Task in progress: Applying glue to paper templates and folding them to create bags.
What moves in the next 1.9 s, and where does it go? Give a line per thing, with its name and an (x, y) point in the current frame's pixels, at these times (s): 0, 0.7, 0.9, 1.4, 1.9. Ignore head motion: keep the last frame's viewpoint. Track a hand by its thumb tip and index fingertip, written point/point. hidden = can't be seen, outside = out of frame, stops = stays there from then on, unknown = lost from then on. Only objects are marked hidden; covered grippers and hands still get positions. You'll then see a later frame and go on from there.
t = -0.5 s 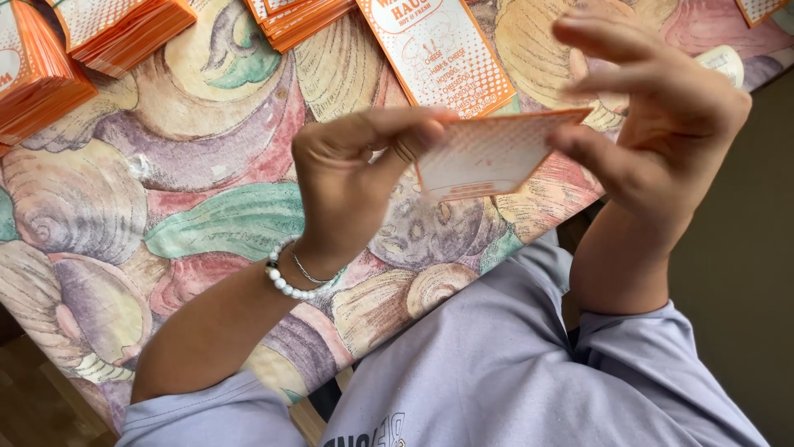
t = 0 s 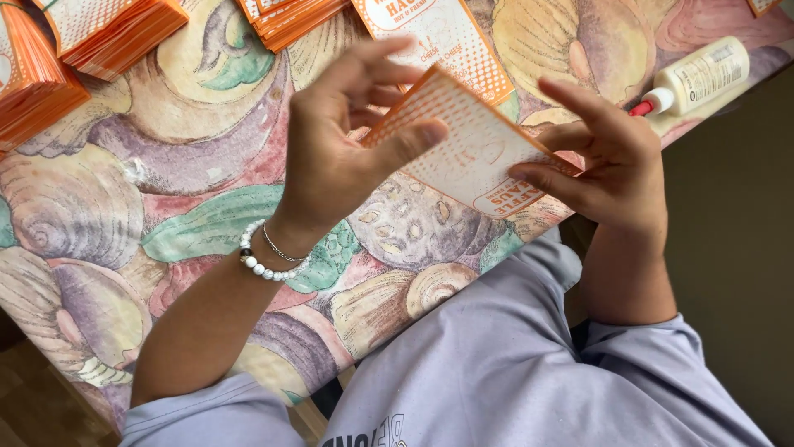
orange and white printed paper bag: (469, 144) (485, 147) (493, 155) (535, 175) (522, 176)
left hand: (436, 123)/(403, 44) (413, 104)/(413, 101) (416, 110)/(417, 106) (487, 254)/(500, 174) (477, 269)/(481, 181)
right hand: (517, 174)/(548, 81) (555, 117)/(610, 61) (569, 110)/(621, 55) (542, 118)/(541, 96) (534, 137)/(520, 132)

